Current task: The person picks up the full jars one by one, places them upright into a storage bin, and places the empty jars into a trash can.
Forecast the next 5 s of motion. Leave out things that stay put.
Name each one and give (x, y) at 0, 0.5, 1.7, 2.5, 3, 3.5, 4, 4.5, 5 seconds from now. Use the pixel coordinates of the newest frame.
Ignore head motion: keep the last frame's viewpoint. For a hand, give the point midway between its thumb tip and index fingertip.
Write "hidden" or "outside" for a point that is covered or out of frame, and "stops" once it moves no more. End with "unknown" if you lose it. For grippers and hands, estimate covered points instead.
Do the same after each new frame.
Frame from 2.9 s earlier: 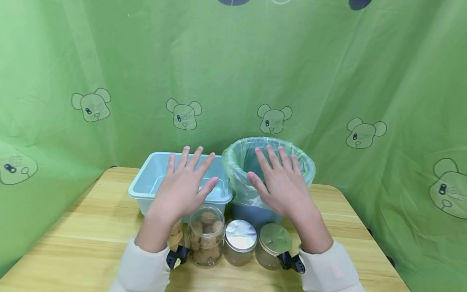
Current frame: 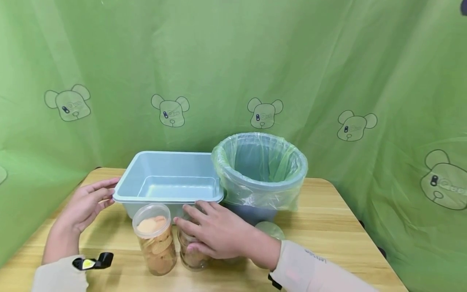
clear jar of round brown snacks: (193, 245) (193, 244) (193, 243) (194, 240) (193, 229) (188, 214) (184, 196) (179, 178) (177, 169)
right hand: (193, 232) (194, 229) (198, 231) (197, 227) (196, 216) (190, 198) (185, 181) (179, 164) (176, 155)

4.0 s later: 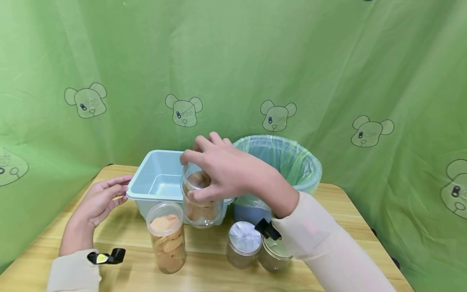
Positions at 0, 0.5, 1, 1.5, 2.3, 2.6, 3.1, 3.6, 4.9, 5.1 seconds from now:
clear jar of round brown snacks: (202, 196) (195, 178) (192, 169) (193, 171) (196, 181) (198, 182) (200, 181) stops
right hand: (200, 181) (193, 164) (190, 155) (191, 159) (196, 172) (198, 177) (200, 176) (198, 175) (176, 202) (170, 209)

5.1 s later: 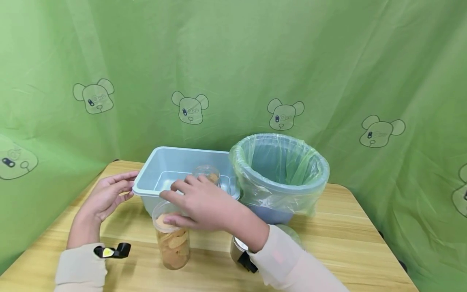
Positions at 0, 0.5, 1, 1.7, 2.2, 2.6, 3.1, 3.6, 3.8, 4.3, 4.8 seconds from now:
tall clear jar of orange crackers: (172, 235) (172, 235) (172, 235) (172, 235) (171, 234) (169, 225) (160, 204) (158, 188) (160, 179) (164, 164) (166, 163)
right hand: (176, 206) (167, 219) (167, 220) (171, 228) (171, 232) (173, 222) (162, 202) (159, 182) (160, 172) (162, 157) (165, 157)

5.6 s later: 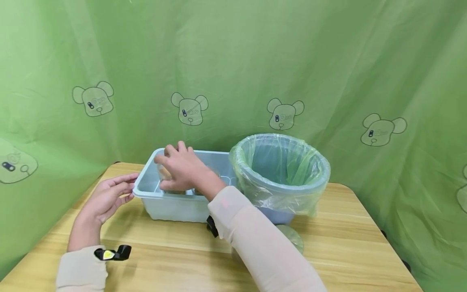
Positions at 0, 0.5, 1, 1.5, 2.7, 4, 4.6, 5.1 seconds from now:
right hand: (172, 172) (175, 173) (176, 170) (176, 169) (192, 159) (297, 159) (320, 159) (337, 163)

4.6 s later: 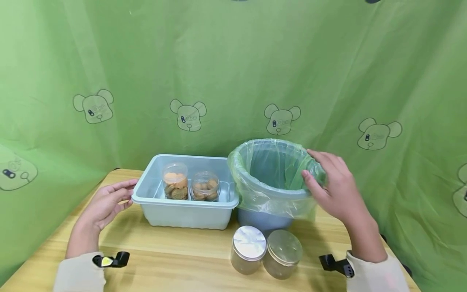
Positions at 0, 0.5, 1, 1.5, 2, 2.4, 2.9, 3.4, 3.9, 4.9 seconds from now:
left hand: (151, 185) (151, 185) (150, 184) (149, 183) (149, 174) (180, 180) (225, 204) (253, 230) (268, 249) (273, 249)
right hand: (316, 162) (334, 166) stops

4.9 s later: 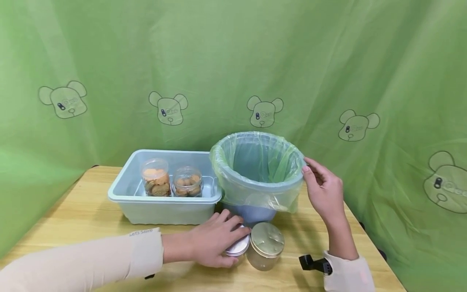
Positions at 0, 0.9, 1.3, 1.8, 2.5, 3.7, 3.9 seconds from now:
empty clear jar with silver lid: (233, 246) (232, 244) (231, 238) (224, 221) (206, 185) (231, 139) (239, 140)
left hand: (256, 243) (255, 241) (254, 236) (247, 221) (229, 184) (252, 132) (260, 134)

